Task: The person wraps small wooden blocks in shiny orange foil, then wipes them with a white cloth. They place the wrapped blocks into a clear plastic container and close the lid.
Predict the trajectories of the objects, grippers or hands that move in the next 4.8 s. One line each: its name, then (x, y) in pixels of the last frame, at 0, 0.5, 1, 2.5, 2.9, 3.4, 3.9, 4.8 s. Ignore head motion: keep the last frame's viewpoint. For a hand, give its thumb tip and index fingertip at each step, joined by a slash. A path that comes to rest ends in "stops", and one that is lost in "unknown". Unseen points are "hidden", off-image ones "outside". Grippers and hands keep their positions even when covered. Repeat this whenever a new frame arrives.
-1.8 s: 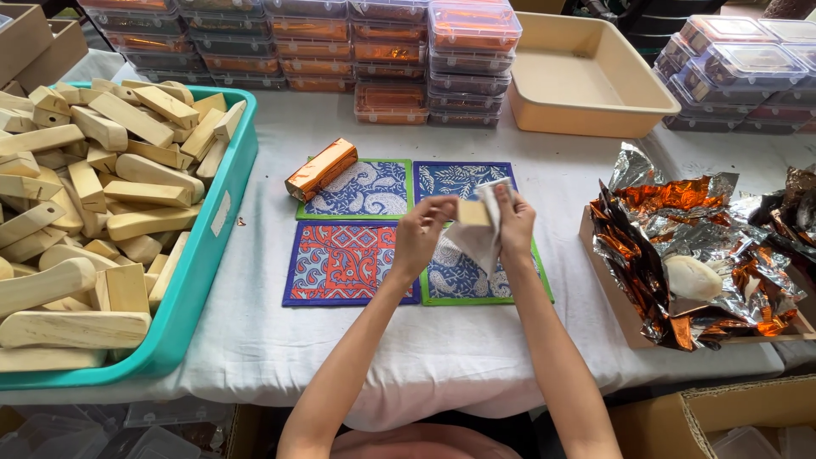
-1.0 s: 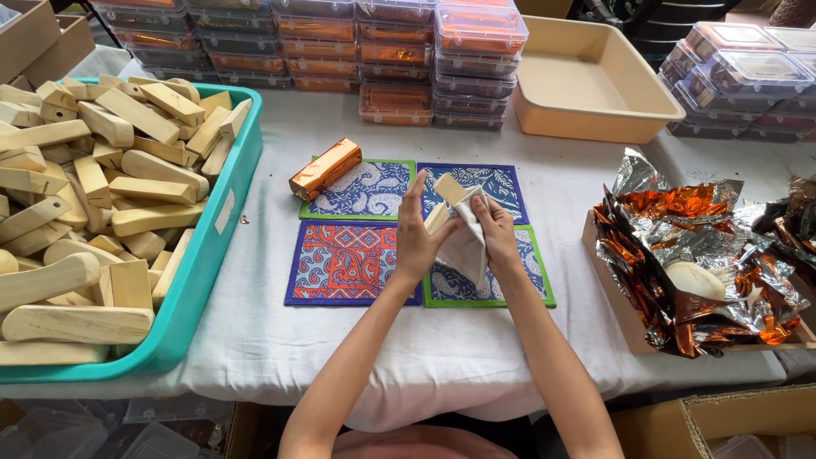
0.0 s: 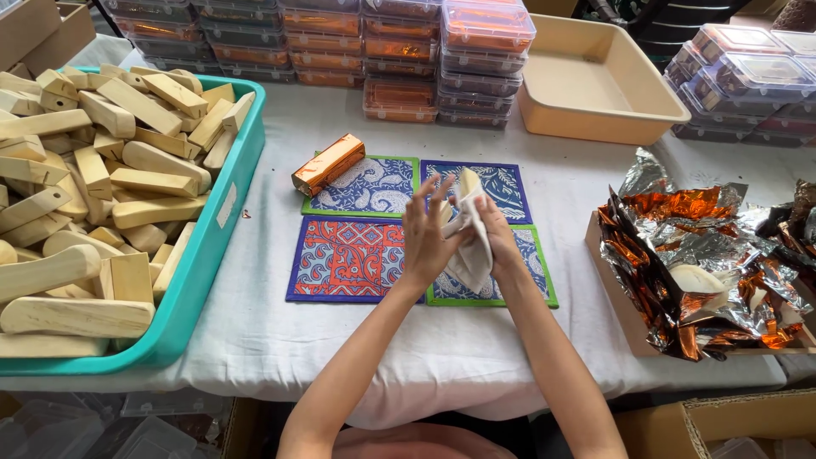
small wooden block: (469, 189) (476, 213) (468, 188) (461, 183) (470, 201) (487, 221) (446, 188) (480, 216)
white cloth: (473, 238) (486, 231) (472, 237) (464, 236) (478, 231) (484, 224) (470, 230) (475, 229)
left hand: (478, 234)/(447, 177) (469, 221)/(467, 199) (478, 238)/(459, 188) (471, 232)/(448, 180) (458, 211)/(445, 180) (487, 248)/(471, 190) (465, 227)/(431, 169) (485, 242)/(467, 190)
right hand: (481, 196)/(465, 186) (506, 189)/(496, 192) (481, 199)/(464, 191) (478, 199)/(461, 193) (498, 191)/(486, 193) (503, 194)/(490, 191) (477, 199)/(468, 196) (496, 196)/(479, 190)

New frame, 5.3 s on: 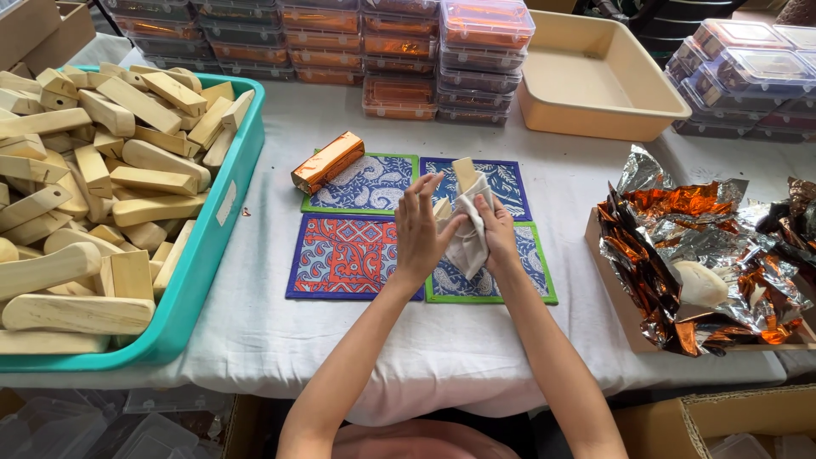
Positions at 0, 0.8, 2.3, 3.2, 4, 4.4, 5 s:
small wooden block: (465, 179) (480, 179) (493, 223) (481, 219) (472, 213) (498, 224) (463, 182)
white cloth: (471, 229) (475, 231) (496, 222) (478, 227) (483, 222) (501, 210) (470, 218)
left hand: (468, 219)/(437, 174) (451, 211)/(434, 177) (480, 233)/(481, 217) (483, 245)/(477, 198) (460, 212)/(445, 209) (489, 245)/(486, 229) (456, 246)/(437, 190)
right hand: (480, 195)/(471, 190) (490, 195)/(481, 190) (516, 190)/(507, 189) (493, 193)/(480, 189) (508, 189)/(488, 189) (522, 188)/(504, 187) (469, 201)/(464, 196)

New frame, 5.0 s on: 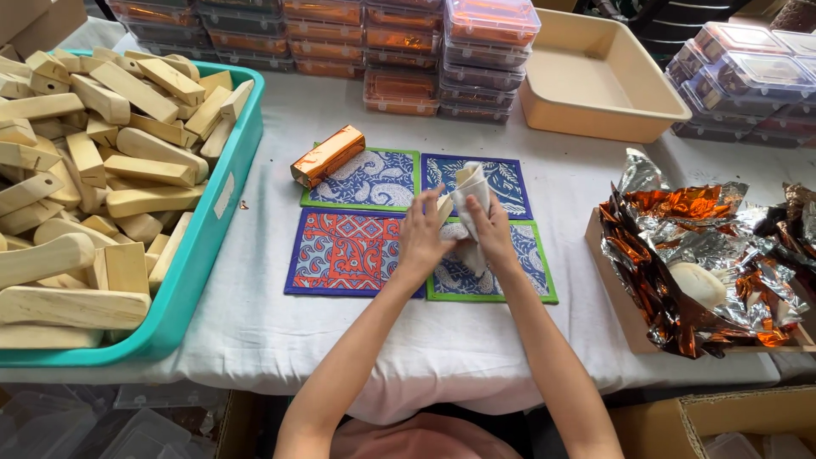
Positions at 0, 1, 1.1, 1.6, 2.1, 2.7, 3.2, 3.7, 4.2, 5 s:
small wooden block: (465, 179) (499, 213) (489, 212) (453, 195) (498, 221) (453, 181) (492, 208) (494, 218) (446, 178) (499, 218)
white cloth: (472, 214) (503, 198) (490, 201) (476, 217) (494, 200) (471, 215) (507, 208) (490, 209) (464, 216) (505, 200)
left hand: (457, 243)/(440, 186) (491, 243)/(483, 195) (489, 239)/(476, 193) (456, 198)/(439, 163) (494, 249)/(492, 211) (472, 230)/(433, 163) (466, 212)/(464, 182) (481, 239)/(478, 189) (458, 228)/(449, 167) (489, 247)/(487, 207)
right hand: (471, 198)/(466, 192) (516, 184)/(498, 183) (499, 188)/(486, 188) (482, 193)/(476, 186) (513, 188)/(500, 186) (468, 202)/(463, 191) (519, 188)/(514, 184) (513, 191)/(498, 186) (455, 209)/(456, 191) (514, 188)/(505, 187)

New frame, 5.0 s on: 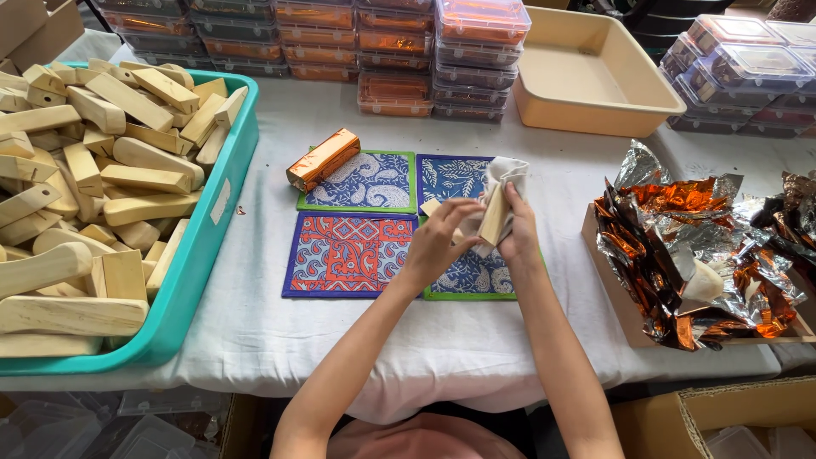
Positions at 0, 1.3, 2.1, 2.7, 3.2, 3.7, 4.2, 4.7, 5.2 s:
small wooden block: (493, 215) (428, 182) (415, 185) (423, 184) (448, 206) (451, 210) (457, 215) stops
white cloth: (500, 198) (570, 190) (548, 199) (548, 199) (581, 199) (576, 194) stops
left hand: (484, 244)/(481, 205) (429, 188)/(396, 164) (431, 190)/(401, 170) (439, 197)/(419, 178) (452, 222)/(444, 195) (447, 225)/(449, 203) (440, 223)/(431, 193) (432, 234)/(432, 197) (433, 236)/(428, 190)
right hand: (509, 185)/(500, 185) (564, 186)/(598, 187) (445, 228)/(450, 203) (464, 223)/(453, 210) (521, 210)/(543, 186) (453, 232)/(454, 199) (466, 238)/(468, 213) stops

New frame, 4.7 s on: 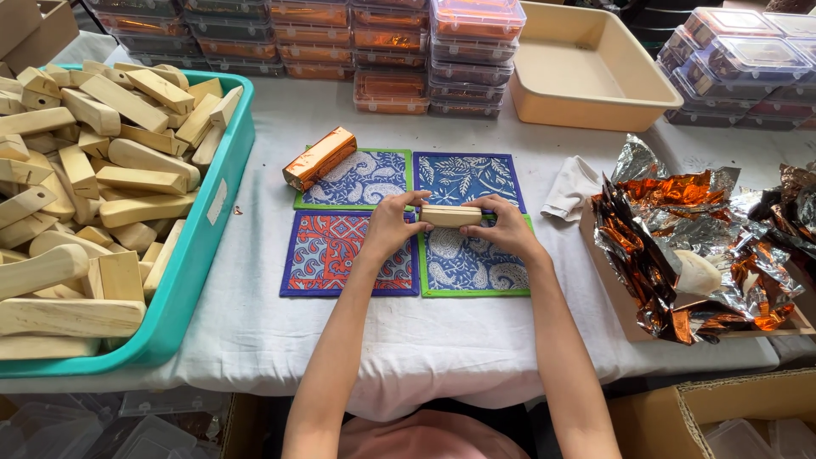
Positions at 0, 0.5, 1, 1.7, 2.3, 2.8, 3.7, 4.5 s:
left hand: (430, 229)/(429, 192) (430, 231)/(425, 185) (428, 232)/(427, 206) (429, 231)/(427, 198) (430, 230)/(431, 204) (450, 234)/(439, 198) (450, 225)/(440, 202) (434, 189)/(426, 178)
right hand: (460, 235)/(462, 208) (465, 236)/(469, 209) (466, 238)/(467, 210) (468, 236)/(470, 210) (468, 237)/(469, 208) (514, 164)/(519, 150) (686, 190)/(681, 175) (677, 184)/(679, 178)

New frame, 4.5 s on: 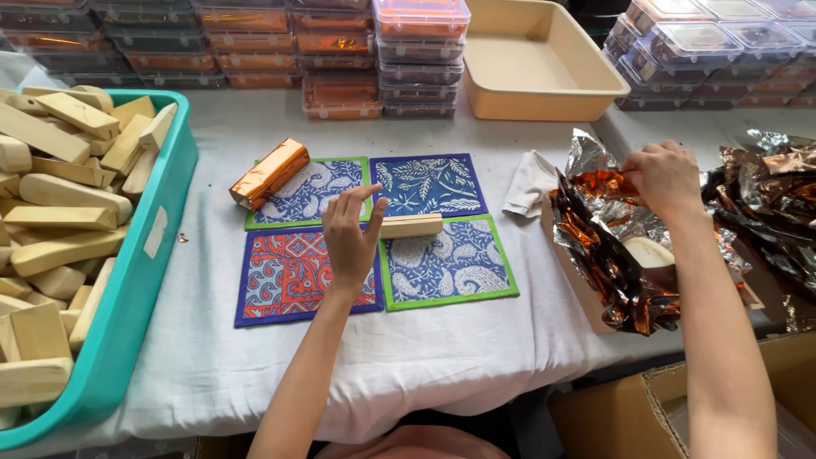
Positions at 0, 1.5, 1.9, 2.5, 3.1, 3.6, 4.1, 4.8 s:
orange and silver foil sheet: (602, 170) (620, 163) (628, 162) (682, 123) (476, 159) (418, 181) (416, 185) (441, 164)
left hand: (386, 200)/(377, 189) (604, 165)/(600, 154) (616, 180)/(612, 181) (678, 71)/(659, 87) (417, 135)/(415, 148) (367, 177)/(376, 189) (376, 181)/(377, 188) (388, 201)/(386, 199)
right hand: (627, 174)/(628, 168) (649, 226)/(659, 212) (650, 252)/(642, 228) (636, 263)/(637, 229) (552, 203)/(560, 151) (441, 205)/(442, 195) (444, 188)/(447, 171) (484, 167)/(487, 165)

